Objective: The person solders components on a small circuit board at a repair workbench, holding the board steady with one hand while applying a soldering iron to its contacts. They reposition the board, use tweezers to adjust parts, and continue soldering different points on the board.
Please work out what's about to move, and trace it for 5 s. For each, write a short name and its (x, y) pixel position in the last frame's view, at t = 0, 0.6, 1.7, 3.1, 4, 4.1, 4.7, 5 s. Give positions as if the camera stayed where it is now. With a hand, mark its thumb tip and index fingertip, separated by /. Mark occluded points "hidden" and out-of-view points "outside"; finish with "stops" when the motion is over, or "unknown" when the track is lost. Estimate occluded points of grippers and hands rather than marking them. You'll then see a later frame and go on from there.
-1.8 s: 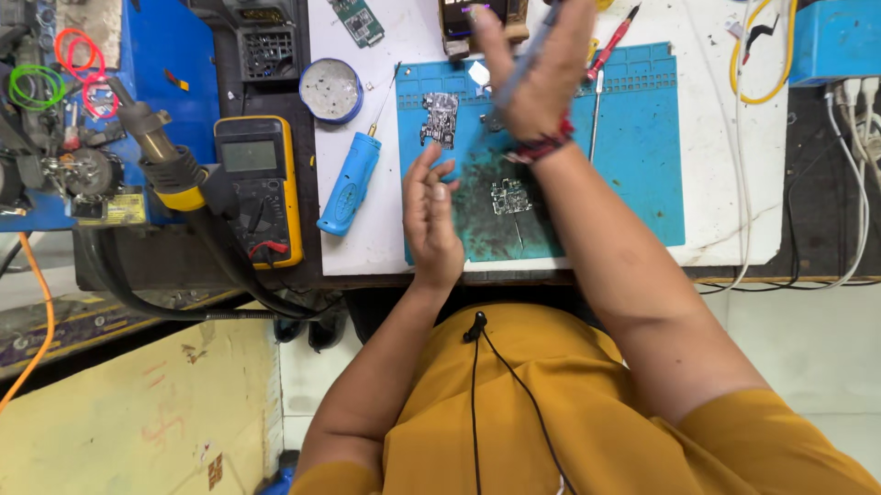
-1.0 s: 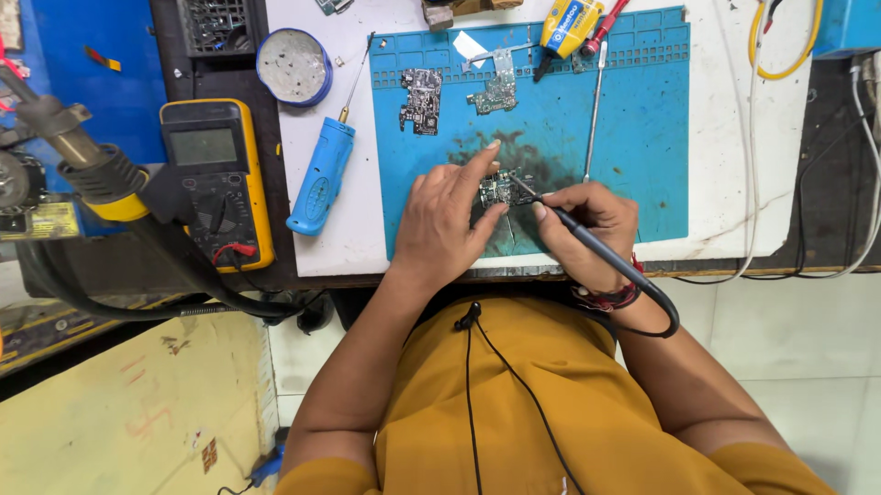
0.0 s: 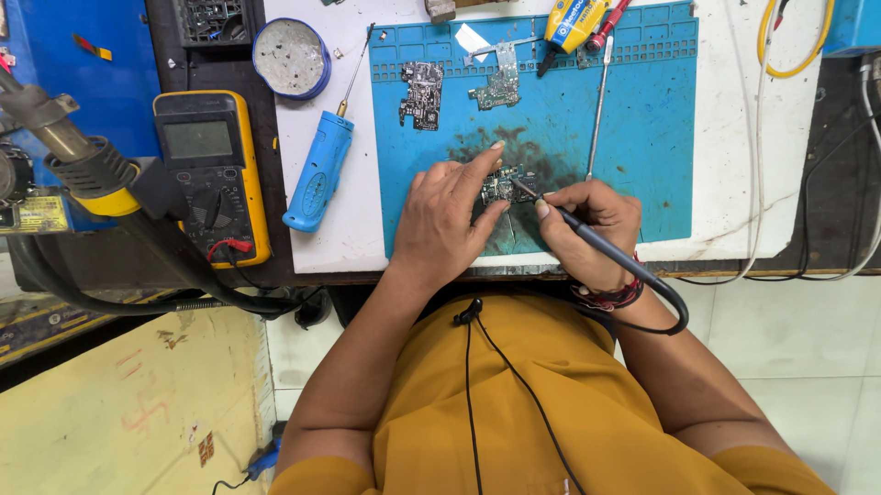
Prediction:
dark grey corded soldering iron: (581, 230) (666, 254) (694, 228) (742, 209) (718, 214) (705, 231) (695, 223) (689, 219)
small dark green circuit board: (505, 186) (583, 206) (598, 184) (610, 172) (610, 172) (610, 172) (600, 169) (591, 168)
left hand: (505, 208)/(495, 143) (577, 227)/(584, 154) (610, 216)/(595, 126) (671, 345)/(664, 277) (632, 260)/(613, 241) (630, 221)/(607, 184) (607, 207)/(594, 126) (599, 205)/(586, 123)
right hand: (544, 204)/(551, 200) (624, 224)/(629, 222) (649, 198)/(653, 191) (711, 168)/(706, 152) (675, 194)/(688, 177) (662, 203)/(674, 188) (643, 192)/(655, 187) (632, 191)/(642, 184)

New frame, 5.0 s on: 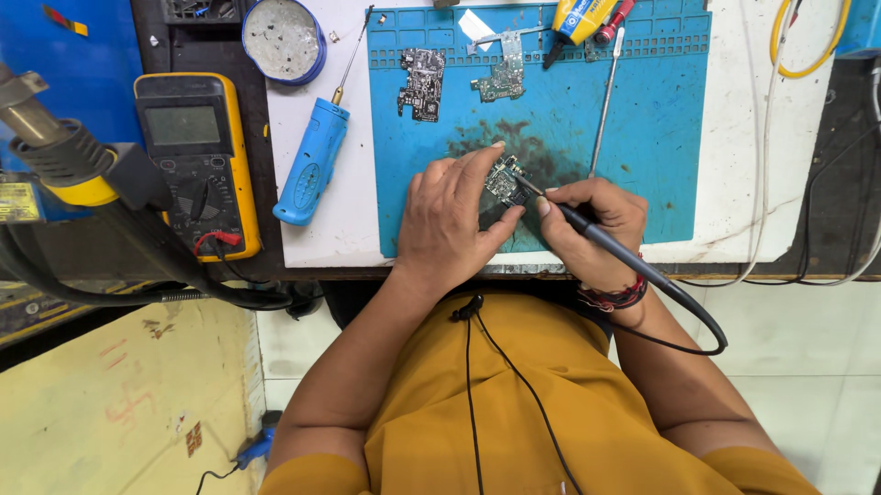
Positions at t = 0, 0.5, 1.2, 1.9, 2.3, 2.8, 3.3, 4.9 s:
left hand: (516, 214)/(496, 143) (519, 214)/(500, 143) (522, 206)/(505, 131) (523, 205)/(504, 129) (523, 204)/(504, 130) (521, 206)/(502, 131) (525, 204)/(505, 131) outside
right hand: (544, 202)/(551, 196) (545, 199)/(553, 193) (550, 190)/(557, 181) (550, 189)/(561, 182) (550, 189)/(560, 182) (546, 190)/(556, 183) (552, 187)/(562, 180) (562, 199)/(571, 192)

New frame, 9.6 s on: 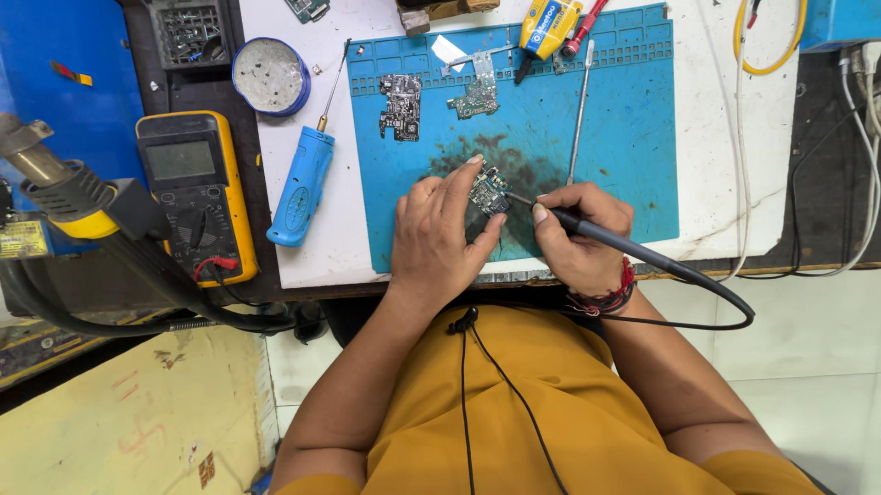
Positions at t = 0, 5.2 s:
left hand: (500, 221)/(475, 157) (477, 237)/(459, 187)

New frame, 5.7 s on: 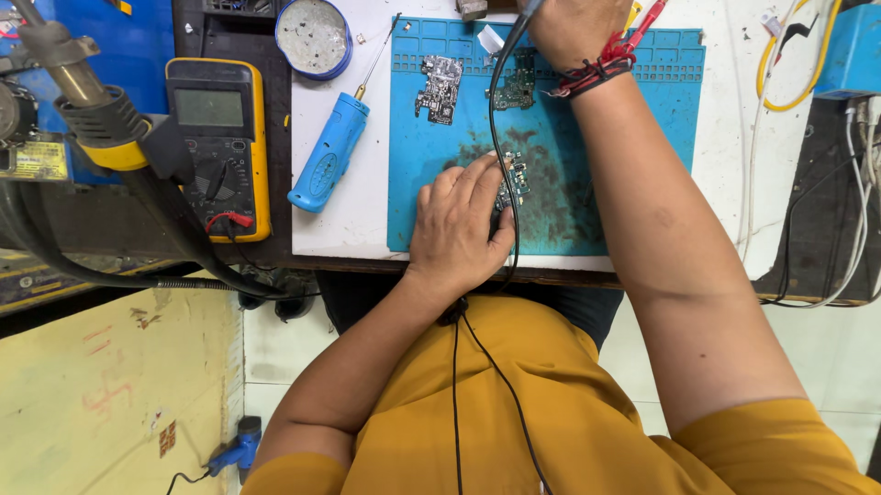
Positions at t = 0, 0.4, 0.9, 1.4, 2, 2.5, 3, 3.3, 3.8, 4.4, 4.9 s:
dark grey corded soldering iron: hidden hidden (613, 220) (595, 233) (592, 238) (594, 241) (603, 248) (608, 234) stops
left hand: (506, 215)/(499, 166) (507, 218)/(504, 163) (510, 206)/(507, 139) (514, 201)/(512, 135) (512, 205)/(512, 141) (510, 180)/(512, 121) (492, 56)/outside (522, 218)/(515, 149) (523, 213)/(521, 141) (517, 212)/(518, 145) (516, 212)/(517, 148)

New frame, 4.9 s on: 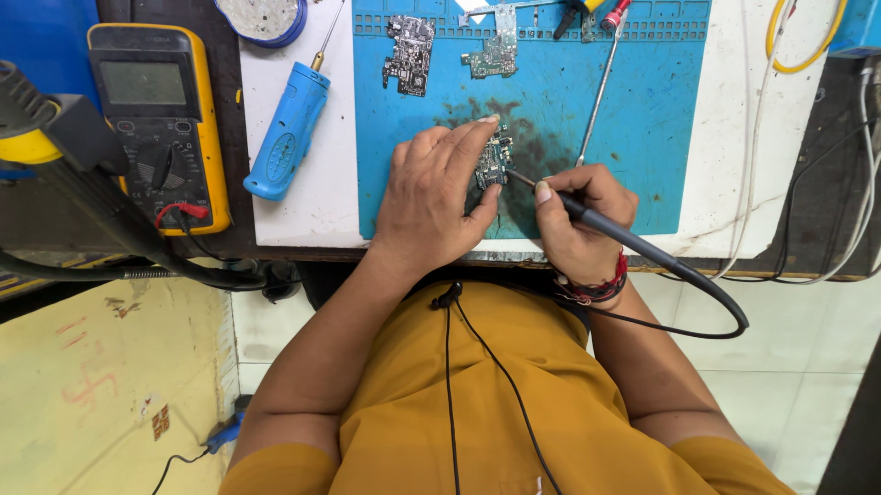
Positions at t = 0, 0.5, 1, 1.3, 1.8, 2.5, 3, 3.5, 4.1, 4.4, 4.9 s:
dark grey corded soldering iron: (591, 217) (586, 215) (587, 215) (584, 212) (581, 215) (592, 224) (589, 220) (602, 219) (616, 244) (617, 238) (602, 232)
left hand: (493, 192)/(490, 117) (493, 191)/(489, 116) (491, 189)/(487, 115) (489, 191)/(486, 116) (490, 191)/(486, 118) (491, 205)/(490, 132) (490, 205)/(485, 137) (492, 205)/(487, 137) (489, 202)/(489, 134) (489, 202)/(489, 134) (495, 197)/(475, 126)
right hand: (543, 185)/(552, 187) (541, 181)/(549, 183) (539, 181)/(549, 185) (538, 180)/(547, 184) (536, 183)/(545, 187) (554, 184)/(573, 161) (550, 183)/(573, 156) (567, 184)/(588, 154) (579, 204)/(581, 210) (568, 206)/(571, 212) (568, 199)/(568, 195)

